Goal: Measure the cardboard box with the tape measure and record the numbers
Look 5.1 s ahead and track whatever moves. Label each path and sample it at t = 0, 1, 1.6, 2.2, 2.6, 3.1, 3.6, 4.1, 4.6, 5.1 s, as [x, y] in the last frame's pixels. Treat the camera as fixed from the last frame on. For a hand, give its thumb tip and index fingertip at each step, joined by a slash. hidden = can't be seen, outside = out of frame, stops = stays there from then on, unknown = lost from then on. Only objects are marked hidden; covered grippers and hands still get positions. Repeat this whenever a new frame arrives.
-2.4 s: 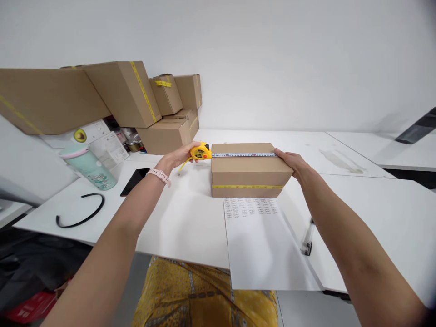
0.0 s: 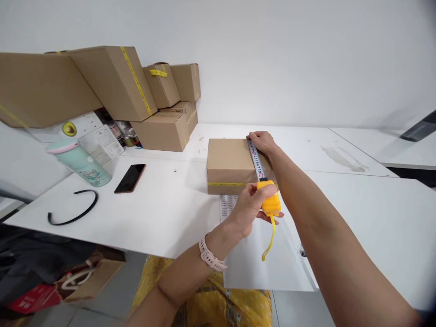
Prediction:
yellow tape measure: [269, 198] [206, 165] [240, 214] [245, 218] [243, 222] [238, 258] [241, 263] [242, 262] [213, 227] [194, 210]
cardboard box with yellow tape: [236, 165] [249, 153] [246, 150] [247, 151] [245, 151] [242, 167] stops
black and clear pen: [303, 252] [303, 252] [303, 252] [303, 252] [303, 252] [303, 252] [303, 252] [303, 252] [305, 233] [306, 230]
left hand: [281, 186]/[274, 191] [216, 163]/[211, 156] [248, 213]/[244, 202] [253, 224]/[246, 205] [251, 231]/[244, 207] [243, 282]/[244, 240] [245, 293]/[248, 245] [247, 295]/[241, 228] [218, 241]/[211, 204] [228, 232]/[229, 221]
right hand: [249, 133]/[247, 139] [276, 127]/[273, 135] [272, 134]/[263, 123] [271, 134]/[257, 126] [271, 132]/[261, 123] [260, 177]/[262, 163] [306, 160]/[299, 155] [283, 212]/[290, 205] [300, 218]/[310, 218] [296, 221]/[296, 211]

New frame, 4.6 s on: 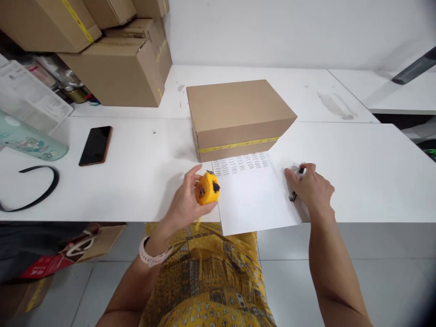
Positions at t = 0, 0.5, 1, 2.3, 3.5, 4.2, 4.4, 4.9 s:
yellow tape measure: [208, 189] [185, 175] stops
black and clear pen: [297, 183] [313, 181] [277, 163] [274, 162] [276, 161] stops
left hand: [215, 202]/[203, 167] [224, 192]/[224, 181] [252, 209]/[247, 187] stops
right hand: [291, 169]/[300, 168] [295, 173]/[295, 163] [253, 157]/[249, 163] [245, 166]/[253, 170] [247, 165]/[255, 169] stops

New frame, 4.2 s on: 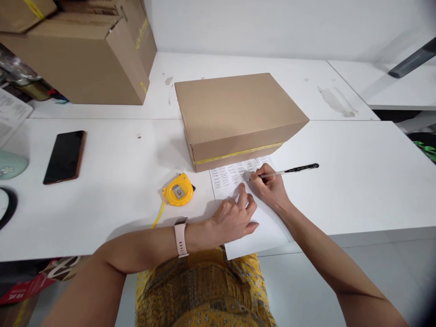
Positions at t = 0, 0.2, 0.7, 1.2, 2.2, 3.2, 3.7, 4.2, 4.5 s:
yellow tape measure: [178, 191] [178, 191] [178, 191] [178, 191] [178, 191] [178, 191] [180, 189] [235, 269] [194, 227]
black and clear pen: [283, 172] [285, 172] [284, 173] [285, 173] [285, 172] [319, 195] [323, 209] stops
left hand: [255, 222]/[249, 197] [256, 222]/[248, 197] [256, 222]/[249, 197] [255, 222]/[248, 196] [256, 221]/[248, 196] [254, 221]/[248, 196] [189, 197]/[178, 176] [245, 297]/[240, 248] [193, 249]/[194, 204]
right hand: [250, 175]/[258, 180] [250, 174]/[259, 180] [250, 174]/[259, 179] [251, 175]/[259, 180] [253, 174]/[260, 179] [307, 173]/[299, 165] [315, 173]/[307, 163] [265, 254]/[243, 250] [340, 209]/[329, 207]

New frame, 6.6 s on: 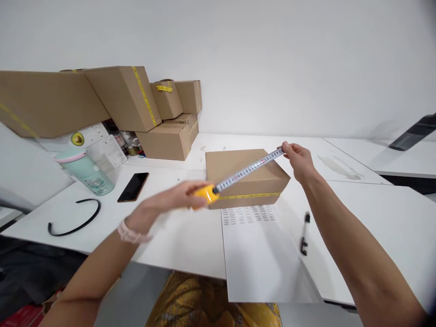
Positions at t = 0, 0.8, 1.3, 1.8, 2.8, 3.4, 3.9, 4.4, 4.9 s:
yellow tape measure: [206, 194] [288, 216] [273, 225] [203, 192] [245, 235] [246, 234] [243, 233] [233, 254] [240, 282]
cardboard box with yellow tape: [244, 178] [244, 178] [244, 178] [245, 177] [243, 160] [242, 161] [242, 161] [242, 171] [240, 173]
left hand: [210, 207]/[218, 191] [304, 214]/[281, 209] [288, 234]/[266, 210] [213, 190]/[205, 182] [255, 240]/[249, 221] [256, 248]/[247, 223] [252, 246]/[245, 221] [243, 272]/[236, 235] [245, 312]/[245, 257]

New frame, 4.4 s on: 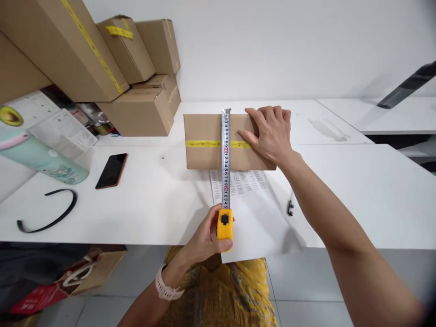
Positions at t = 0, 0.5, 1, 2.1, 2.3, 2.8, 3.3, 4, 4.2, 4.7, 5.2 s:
yellow tape measure: [225, 226] [232, 248] [227, 280] [172, 199] stops
black and clear pen: [291, 203] [291, 203] [291, 203] [293, 193] [326, 202] [280, 189] [279, 181] stops
left hand: [234, 242]/[227, 208] [237, 273]/[236, 227] [227, 312]/[237, 256] [177, 203]/[173, 185] [214, 211]/[214, 200] [257, 228]/[250, 202] stops
right hand: [239, 132]/[244, 112] [296, 131]/[274, 130] [377, 195]/[354, 202] [291, 188]/[290, 182] [312, 192]/[304, 182] [263, 181]/[257, 182] [252, 184]/[260, 189] stops

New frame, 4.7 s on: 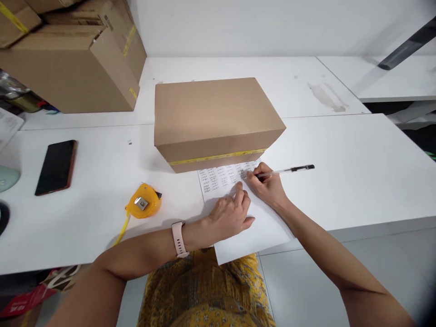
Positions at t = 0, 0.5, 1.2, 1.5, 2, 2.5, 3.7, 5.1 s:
left hand: [251, 218]/[243, 194] [251, 218]/[243, 194] [251, 217]/[243, 194] [251, 217]/[243, 193] [251, 217]/[243, 193] [251, 217]/[243, 193] [251, 217]/[243, 192] [238, 214]/[235, 195]

